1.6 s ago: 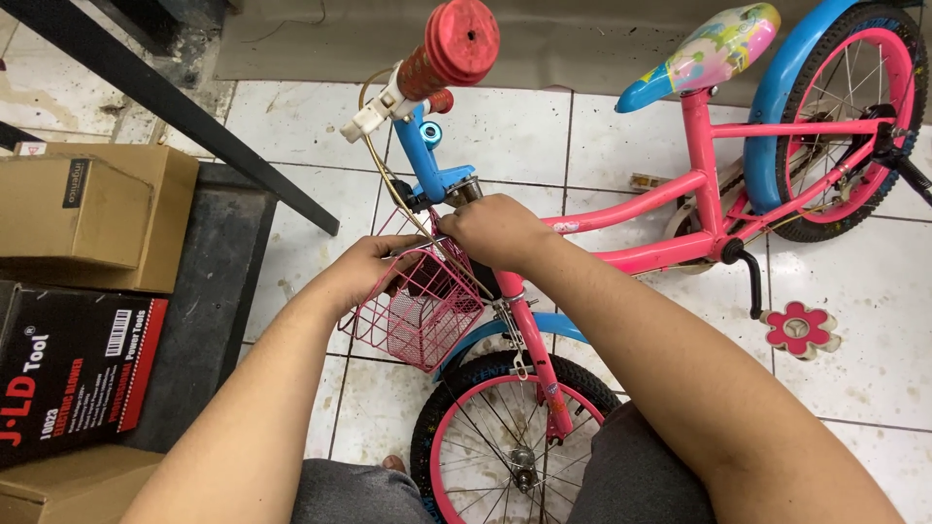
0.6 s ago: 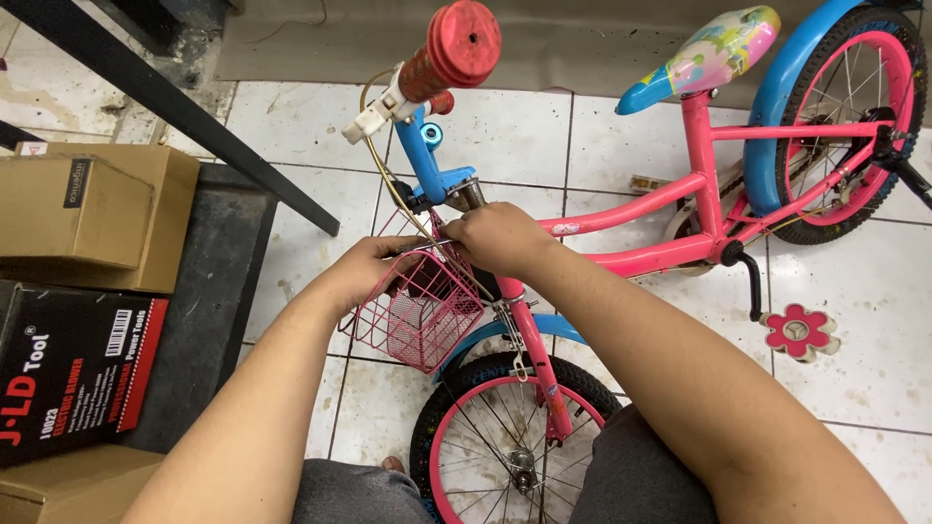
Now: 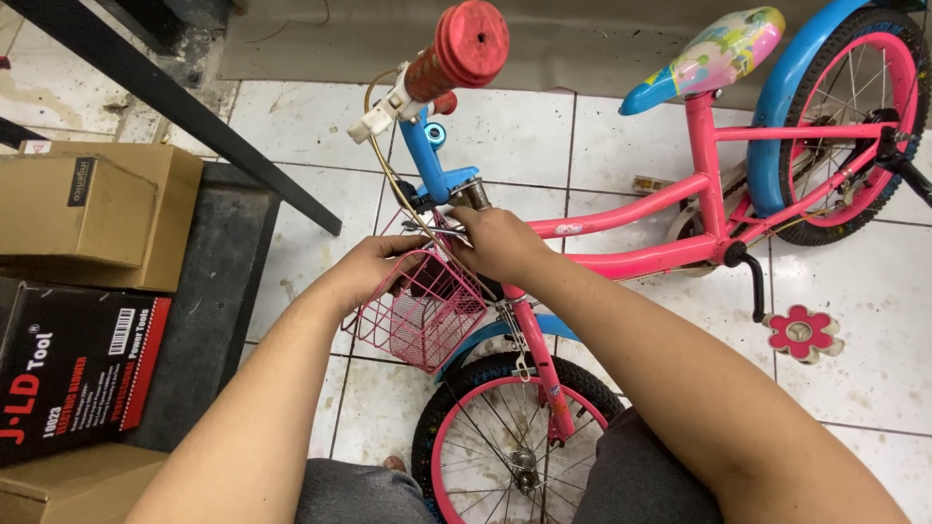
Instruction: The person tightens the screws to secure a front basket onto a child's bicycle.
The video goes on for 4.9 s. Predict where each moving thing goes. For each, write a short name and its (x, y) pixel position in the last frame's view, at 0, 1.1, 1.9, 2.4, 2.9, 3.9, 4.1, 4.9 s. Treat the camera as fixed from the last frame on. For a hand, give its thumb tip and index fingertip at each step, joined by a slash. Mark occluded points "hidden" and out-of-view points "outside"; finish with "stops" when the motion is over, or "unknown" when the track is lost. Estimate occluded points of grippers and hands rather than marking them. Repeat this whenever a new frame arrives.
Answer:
small silver wrench: (440, 230) (457, 219) (453, 220) stops

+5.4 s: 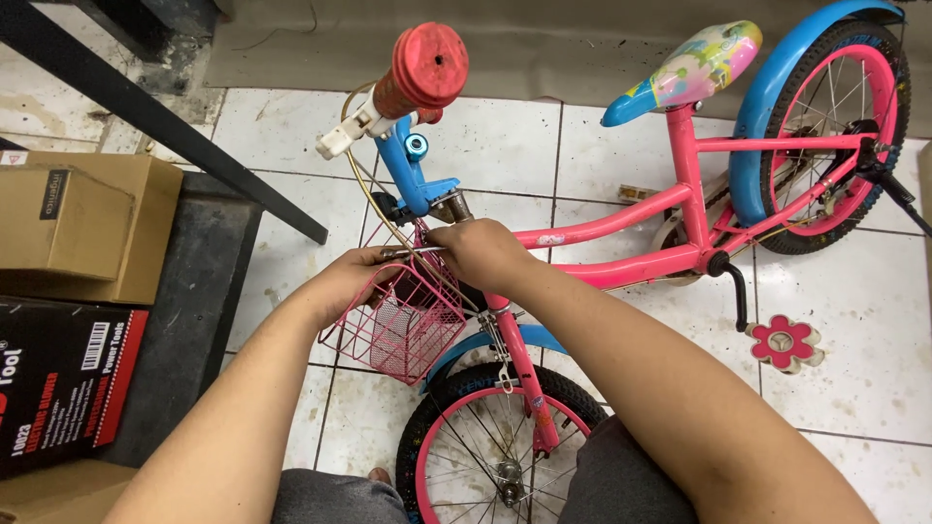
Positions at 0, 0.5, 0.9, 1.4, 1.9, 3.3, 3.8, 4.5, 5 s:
small silver wrench: (418, 250) (429, 226) (433, 227) (432, 230) (425, 232) (425, 243) stops
left hand: (401, 265)/(407, 257) (404, 263)/(409, 251) (405, 279)/(396, 249) (396, 266)/(396, 267) (395, 281)/(387, 271) (393, 256)/(385, 261) (396, 253)/(395, 250) (406, 259)/(405, 261) (416, 262)/(413, 255)

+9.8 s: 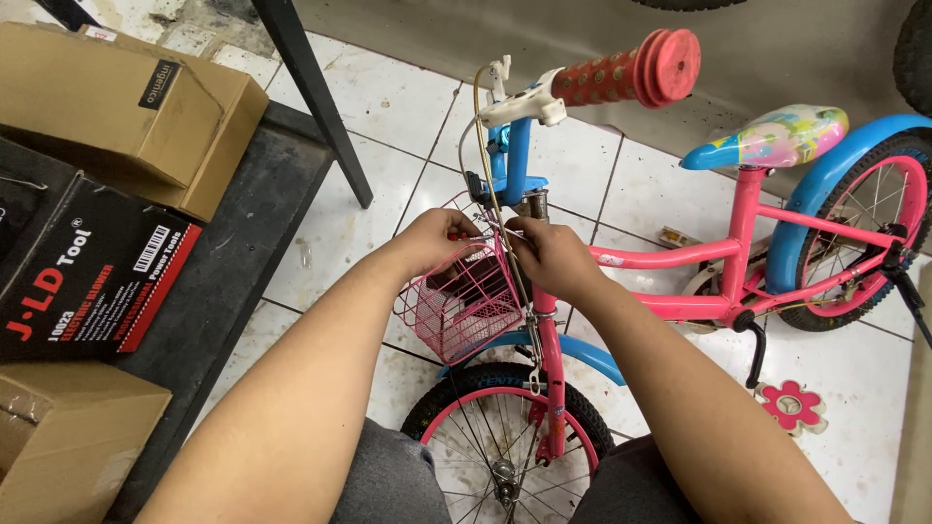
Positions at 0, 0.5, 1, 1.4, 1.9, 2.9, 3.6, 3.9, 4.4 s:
left hand: (478, 251)/(473, 238) (477, 236)/(474, 230) (486, 257)/(470, 234) (482, 246)/(473, 243) (469, 231)/(472, 243) (477, 242)/(475, 248) stops

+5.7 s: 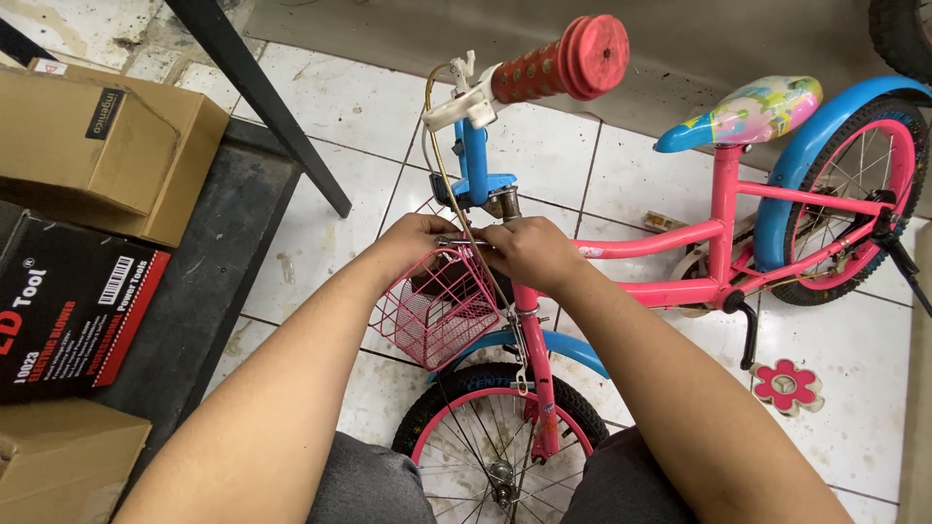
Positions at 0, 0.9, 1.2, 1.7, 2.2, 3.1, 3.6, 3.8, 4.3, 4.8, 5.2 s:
small silver wrench: (463, 242) (465, 235) (462, 236) (471, 225) (468, 233) (467, 224) (489, 213) (489, 214) (491, 219) stops
left hand: (459, 239)/(458, 235) (457, 243)/(457, 237) (456, 245)/(457, 237) (458, 242)/(457, 238) (454, 243)/(455, 241) (453, 245)/(450, 239) (454, 244)/(450, 240) (454, 242)/(448, 238) (450, 248)/(449, 242) (448, 248)/(445, 244) (434, 237)/(433, 234)

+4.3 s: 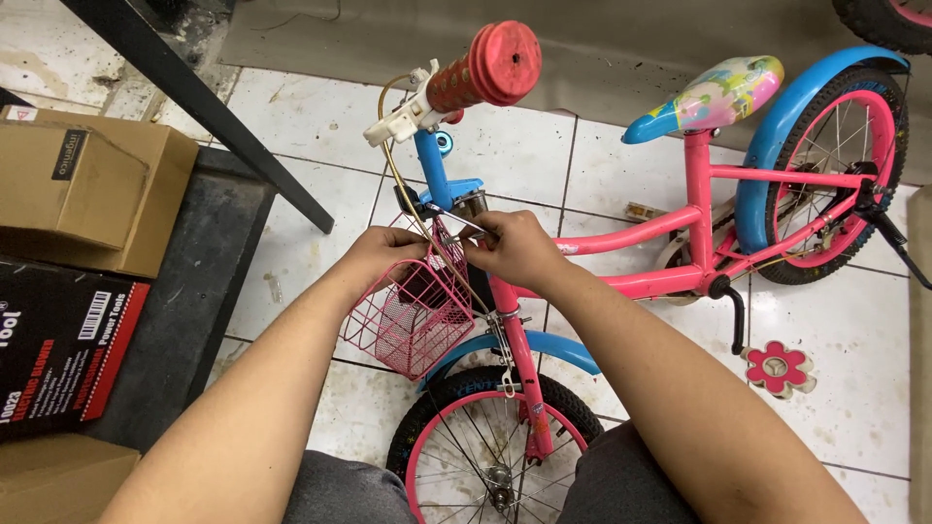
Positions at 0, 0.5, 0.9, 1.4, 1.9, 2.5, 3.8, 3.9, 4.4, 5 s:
small silver wrench: (463, 221) (463, 224) (469, 220) (500, 214) (546, 293) (585, 325) (568, 408) (558, 405) (584, 417) (629, 438)
red-handled screwdriver: hidden hidden hidden hidden hidden hidden (534, 461) (538, 461) (577, 475) (605, 480)
left hand: (427, 253)/(428, 247) (425, 253)/(423, 250) (410, 244)/(411, 241) (363, 247)/(370, 238) (449, 337)/(457, 320) (517, 366)/(531, 348) (524, 413)/(527, 417) (531, 417)/(536, 414) (577, 424)/(582, 431) (618, 444)/(631, 449)
right hand: (467, 249)/(468, 236) (465, 252)/(468, 241) (467, 248)/(468, 236) (464, 264)/(469, 248) (494, 341)/(503, 329) (531, 372)/(539, 356) (550, 451)/(552, 436) (554, 453)/(555, 436) (587, 459)/(594, 438) (637, 478)/(649, 463)

